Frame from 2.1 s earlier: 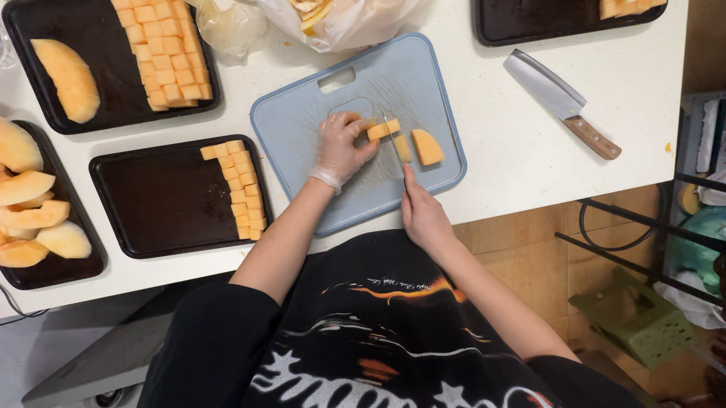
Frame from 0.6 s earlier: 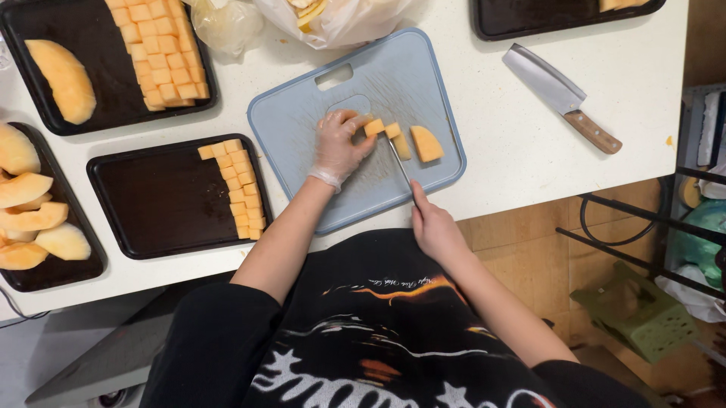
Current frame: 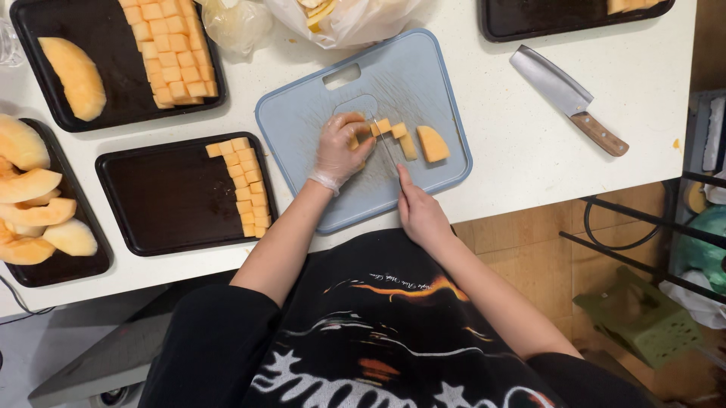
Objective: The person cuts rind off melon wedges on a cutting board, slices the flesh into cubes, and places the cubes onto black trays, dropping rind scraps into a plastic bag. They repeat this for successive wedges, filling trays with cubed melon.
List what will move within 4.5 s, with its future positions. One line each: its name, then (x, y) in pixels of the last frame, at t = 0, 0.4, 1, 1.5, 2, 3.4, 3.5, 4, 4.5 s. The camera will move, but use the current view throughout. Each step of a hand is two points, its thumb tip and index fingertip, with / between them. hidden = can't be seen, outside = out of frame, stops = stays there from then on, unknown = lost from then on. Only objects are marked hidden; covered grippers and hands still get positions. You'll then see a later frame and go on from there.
black-handled knife: (390, 159) (388, 158) (434, 177) (444, 169) (462, 161) (372, 203) stops
melon cube: (398, 130) (398, 130) (398, 130) (398, 130) (404, 119) (245, 167) (247, 165) stops
melon cube: (383, 126) (383, 126) (383, 126) (382, 125) hidden hidden hidden (235, 176) (240, 175)
small melon end piece: (374, 129) (372, 129) (357, 103) hidden hidden hidden hidden hidden hidden
left hand: (373, 140)/(366, 130) (371, 137)/(360, 128) (364, 108)/(361, 89) (382, 121)/(386, 87) (405, 129)/(404, 109) (259, 177)/(242, 158) (254, 175)/(240, 157) (251, 175)/(241, 168) (255, 170)/(242, 164)
right hand: (400, 197)/(402, 163) (398, 201)/(400, 168) (450, 216)/(445, 183) (454, 206)/(453, 175) (469, 198)/(469, 166) (378, 244)/(382, 208) stops

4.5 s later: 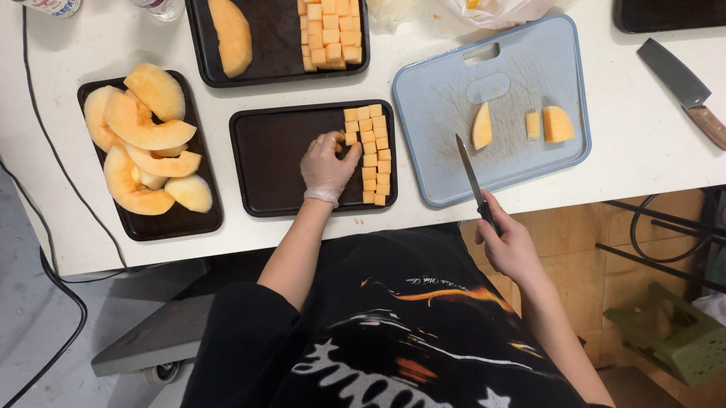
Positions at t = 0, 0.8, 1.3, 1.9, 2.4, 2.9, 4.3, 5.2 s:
black-handled knife: (475, 185) (478, 188) (522, 358) outside (561, 158) (541, 148) (534, 170) (534, 158)
thick melon chunk: (557, 125) (557, 125) (557, 125) (557, 125) (557, 125) (556, 126) (544, 120) (543, 108)
thin melon rind strip: (533, 126) (533, 126) (533, 126) (533, 126) (504, 104) hidden hidden hidden
left hand: (355, 147)/(342, 140) (349, 148)/(342, 145) (393, 147)/(391, 135) (507, 154)/(504, 125) (491, 141)/(496, 96) (528, 155)/(521, 105) (520, 145)/(508, 106) (505, 132)/(505, 106)
right hand: (479, 224)/(483, 192) (485, 227)/(487, 195) outside/(608, 362) outside (559, 196)/(565, 168) (541, 187)/(546, 158) (537, 213)/(542, 183) (533, 195)/(542, 165)

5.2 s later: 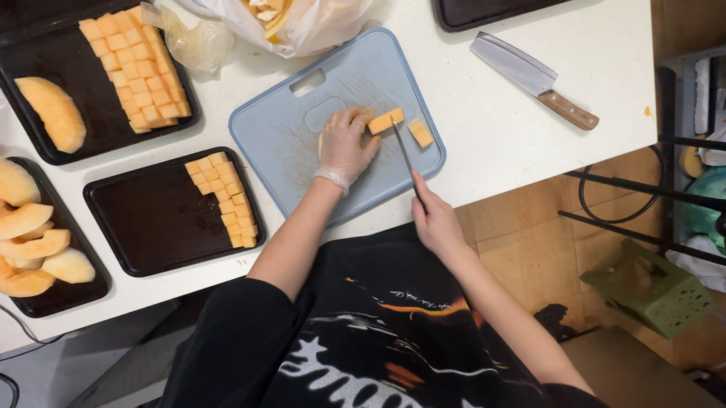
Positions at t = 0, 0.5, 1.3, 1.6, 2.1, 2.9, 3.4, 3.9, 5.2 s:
black-handled knife: (407, 164) (398, 156) (408, 152) (410, 153) (409, 152) (436, 184) (428, 171) (380, 167) (361, 195)
melon cube: hidden hidden (378, 126) (378, 126) (376, 127) (346, 110) (334, 101) (241, 184) (248, 180)
left hand: (378, 142)/(371, 116) (378, 138)/(372, 119) (390, 136)/(383, 112) (389, 135)/(383, 113) (388, 135)/(382, 114) (350, 114)/(343, 94) (338, 107)/(329, 93) (242, 194)/(229, 178) (241, 192)/(234, 190)
right hand: (415, 201)/(415, 170) (407, 194)/(404, 163) (419, 192)/(415, 159) (420, 192)/(417, 159) (418, 191)/(416, 158) (447, 216)/(443, 186) (445, 199)/(435, 170) (401, 199)/(390, 169) (374, 227)/(370, 197)

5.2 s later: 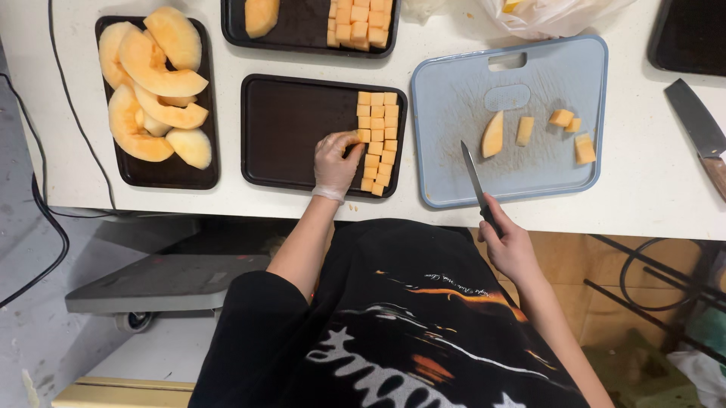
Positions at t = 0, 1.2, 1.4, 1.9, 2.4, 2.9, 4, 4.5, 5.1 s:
black-handled knife: (479, 189) (562, 183) (540, 164) (504, 167) (535, 178) (568, 196) (599, 189) (589, 181) (586, 173)
thin melon rind strip: (525, 130) (525, 130) (525, 130) (525, 130) (525, 130) (511, 132) (589, 164) hidden hidden
melon cube: (561, 118) (435, 142) (352, 156) (353, 155) hidden hidden hidden hidden hidden
rectangular melon offcut: (584, 148) (584, 148) (584, 148) (584, 148) (584, 148) (584, 148) (573, 175) (571, 159) outside
left hand: (361, 144)/(357, 139) (424, 151)/(416, 131) (350, 157)/(338, 143) (356, 148)/(351, 153) (394, 149)/(389, 140) (491, 138)/(503, 129) (535, 194)/(567, 165) (551, 172)/(566, 161) outside
right hand: (481, 224)/(486, 194) (554, 221)/(566, 193) (538, 206)/(546, 176) (505, 207)/(511, 177) (525, 216)/(538, 188) (555, 231)/(569, 205) (588, 223)/(600, 198) (580, 217)/(591, 191) (574, 207)/(586, 183)

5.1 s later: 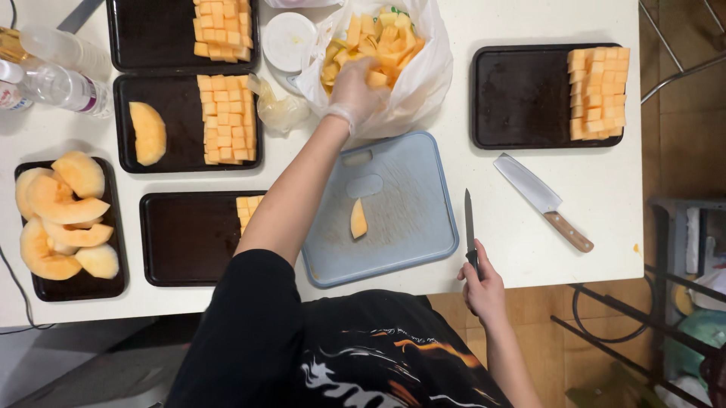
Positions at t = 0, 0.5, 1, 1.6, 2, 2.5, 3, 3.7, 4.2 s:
black-handled knife: (471, 232) (469, 232) (478, 221) (439, 1) outside outside (451, 81) (470, 209) (457, 249)
white plastic bag of melon scraps: (377, 66) (377, 63) (375, 60) (383, 65) (379, 24) (380, 48) (372, 79) (343, 132) (343, 132)
left hand: (383, 83)/(377, 54) (394, 120)/(383, 101) (404, 118)/(393, 108) (341, 52)/(330, 44) outside (315, 21)/(300, 11) (349, 136)/(334, 71) (350, 193)/(343, 174) (372, 226)/(373, 201)
right hand: (465, 265)/(475, 241) (467, 264)/(475, 240) (472, 252)/(483, 229) (431, 15)/(452, 10) outside (490, 25)/(495, 27) (437, 114)/(454, 74) (451, 234)/(452, 228) (437, 278)/(438, 271)

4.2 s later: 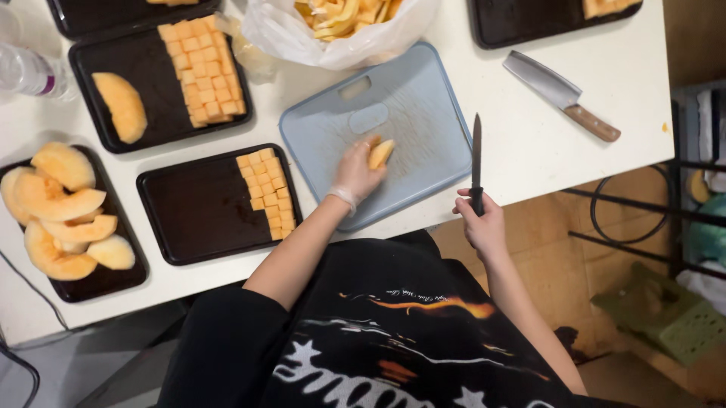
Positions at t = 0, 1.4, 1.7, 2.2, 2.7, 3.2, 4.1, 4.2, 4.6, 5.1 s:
black-handled knife: (476, 168) (429, 173) (442, 176) (450, 174) (449, 172) (460, 173) (422, 168) stops
pointed melon wedge: (381, 154) (413, 146) (420, 144) (416, 137) (417, 131) (423, 136) (414, 146) stops
left hand: (383, 163)/(379, 136) (403, 153)/(395, 137) (404, 148)/(414, 118) (409, 155)/(398, 155) (413, 147)/(399, 146) (409, 144)/(429, 134) (409, 169)/(401, 134) (411, 168)/(401, 137) (413, 163)/(405, 155) (414, 160)/(405, 158)
right hand: (460, 201)/(459, 195) (427, 205)/(437, 179) (437, 208)/(447, 184) (445, 205)/(452, 183) (446, 204)/(452, 181) (453, 205)/(460, 183) (423, 201)/(429, 176) stops

